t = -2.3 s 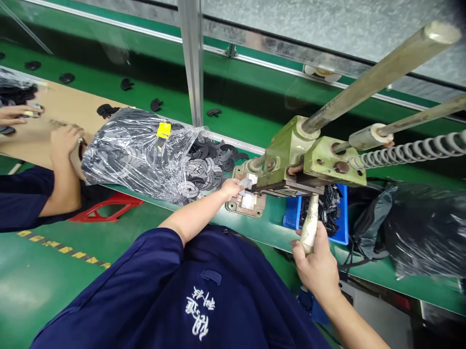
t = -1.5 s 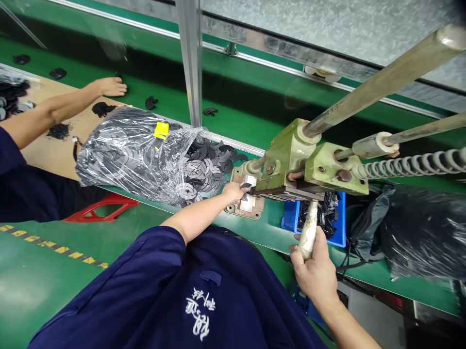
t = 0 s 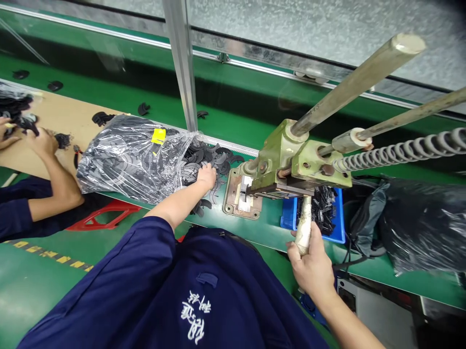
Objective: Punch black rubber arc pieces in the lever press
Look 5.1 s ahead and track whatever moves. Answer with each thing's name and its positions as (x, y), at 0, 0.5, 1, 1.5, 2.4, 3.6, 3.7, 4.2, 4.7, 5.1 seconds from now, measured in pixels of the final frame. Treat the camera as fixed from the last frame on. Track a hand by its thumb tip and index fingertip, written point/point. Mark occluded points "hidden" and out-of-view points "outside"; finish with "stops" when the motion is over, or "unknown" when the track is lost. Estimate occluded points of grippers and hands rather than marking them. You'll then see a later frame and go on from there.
tape-wrapped press lever: (304, 227) (305, 227) (305, 226) (305, 226) (305, 227) (306, 227) (305, 227) (306, 226) (399, 264) (399, 264)
black rubber arc piece: (246, 192) (246, 192) (246, 192) (246, 192) (246, 192) (246, 192) (246, 192) (246, 192) (242, 199) (250, 216)
black rubber arc piece: hidden hidden (224, 179) (227, 179) (237, 188) (239, 188) (239, 188) (237, 187) (233, 200) (243, 216)
right hand: (291, 241)/(308, 220) (292, 240)/(308, 220) (291, 240)/(309, 220) (291, 240)/(308, 220) (292, 240)/(310, 221) (292, 241)/(309, 222) (292, 241)/(308, 221) (293, 242)/(308, 221) (301, 224)/(299, 211) (251, 219)/(248, 214)

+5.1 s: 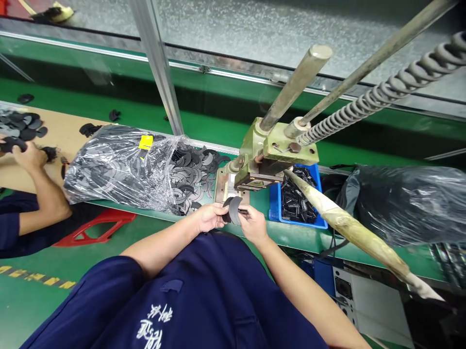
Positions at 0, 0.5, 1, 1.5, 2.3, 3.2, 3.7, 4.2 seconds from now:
black rubber arc piece: (234, 208) (238, 208) (238, 212) (236, 210) (213, 183) (235, 134) stops
black rubber arc piece: (227, 208) (238, 206) (238, 211) (233, 211) (212, 179) (234, 134) stops
left hand: (232, 209)/(227, 211) (234, 203)/(231, 206) (240, 209)/(230, 215) (238, 209)/(230, 212) (213, 184)/(210, 183) (213, 184)/(210, 183) (204, 201)/(199, 200) (227, 208)/(225, 203)
right hand: (236, 211)/(233, 207) (240, 212)/(238, 210) (237, 218)/(235, 217) (234, 215)/(233, 218) (253, 227)/(251, 223) unknown

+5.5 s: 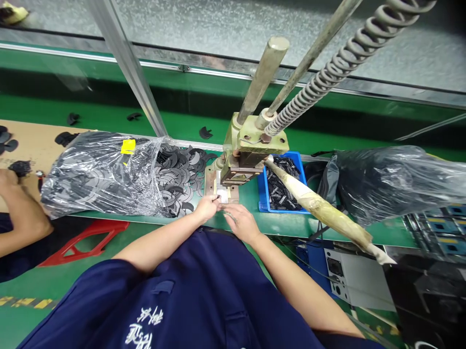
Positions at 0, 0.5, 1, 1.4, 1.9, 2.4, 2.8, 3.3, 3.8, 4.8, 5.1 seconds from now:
tape-wrapped press lever: (319, 207) (318, 207) (307, 215) (267, 201) (267, 199) (268, 199) (268, 201) stops
black rubber arc piece: hidden hidden hidden hidden hidden (195, 184) (210, 179) (220, 181) (220, 180) (222, 182) (222, 185)
right hand: (227, 214)/(223, 212) (336, 185)/(323, 179) (294, 209)/(279, 190) (262, 219)/(273, 198) stops

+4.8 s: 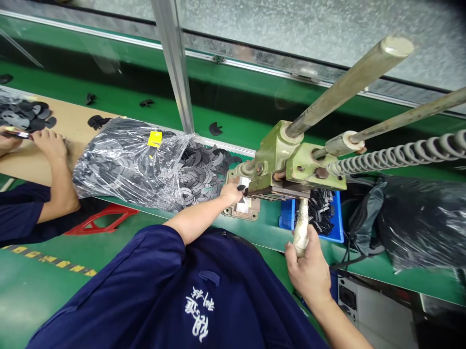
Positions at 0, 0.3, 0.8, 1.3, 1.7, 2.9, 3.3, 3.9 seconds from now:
tape-wrapped press lever: (301, 228) (302, 227) (301, 228) (302, 228) (302, 228) (311, 229) (395, 267) (395, 267)
black rubber arc piece: (243, 189) (243, 192) (243, 192) (243, 192) (243, 192) (243, 192) (243, 211) (243, 218)
black rubber arc piece: hidden hidden (211, 175) (230, 187) (236, 189) (237, 190) (237, 211) (241, 218)
left hand: (246, 191)/(241, 192) (237, 186)/(236, 191) (213, 180)/(207, 173) (235, 187)/(232, 189) (239, 189)/(237, 190) (238, 189)/(235, 190) (240, 206)/(237, 209) (241, 206)/(235, 207)
right hand: (288, 241)/(307, 223) (288, 241)/(306, 222) (288, 240)/(305, 222) (288, 240)/(307, 223) (289, 241)/(307, 223) (306, 245)/(316, 224) (257, 228)/(259, 212) (246, 221)/(242, 218)

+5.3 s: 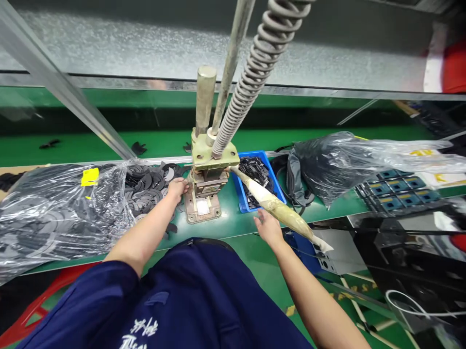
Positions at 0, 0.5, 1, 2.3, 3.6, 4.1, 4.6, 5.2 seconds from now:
tape-wrapped press lever: (277, 207) (277, 207) (277, 207) (277, 207) (274, 208) (263, 215) (242, 203) (242, 202)
small black plastic clip: hidden hidden (244, 203) (206, 214) hidden hidden hidden hidden

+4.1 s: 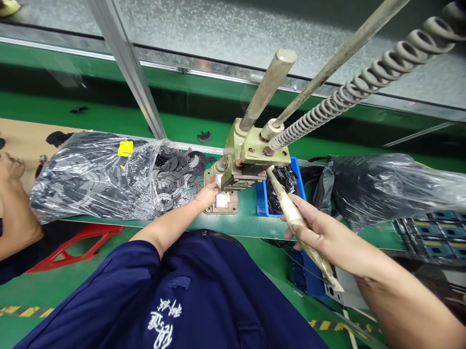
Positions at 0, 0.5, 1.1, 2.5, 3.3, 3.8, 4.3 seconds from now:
tape-wrapped press lever: (298, 223) (269, 205) (268, 204) (269, 206) stops
black rubber arc piece: hidden hidden hidden (201, 181) (218, 186) stops
left hand: (218, 194)/(221, 195) (218, 195)/(221, 194) (194, 181)/(190, 175) (200, 186)/(201, 190) (220, 188)/(217, 190) stops
right hand: (287, 230)/(281, 195) (262, 223)/(274, 201) stops

